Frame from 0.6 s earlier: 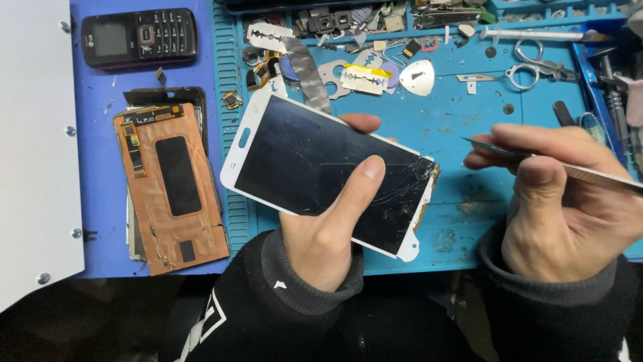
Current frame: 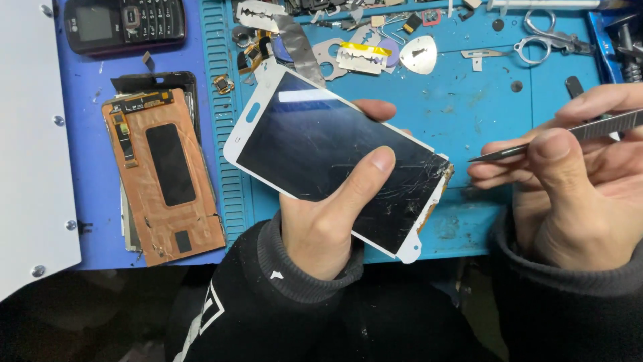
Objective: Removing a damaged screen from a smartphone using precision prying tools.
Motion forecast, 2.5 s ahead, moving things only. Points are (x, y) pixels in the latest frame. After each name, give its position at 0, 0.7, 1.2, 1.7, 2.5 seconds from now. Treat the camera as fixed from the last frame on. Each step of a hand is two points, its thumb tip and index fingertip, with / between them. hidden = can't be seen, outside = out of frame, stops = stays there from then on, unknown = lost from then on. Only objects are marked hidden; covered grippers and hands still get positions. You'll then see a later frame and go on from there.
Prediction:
metal tweezers: (568, 136) (543, 150) (540, 150) (538, 152) (533, 152)
left hand: (385, 165)/(366, 110) (382, 173)/(379, 117) (386, 170)/(382, 117) (386, 173)/(381, 121) (391, 177)/(387, 125)
right hand: (556, 133)/(580, 105) (545, 147)/(552, 111) (533, 145)/(535, 118) (530, 142)/(530, 125) (517, 146)/(521, 129)

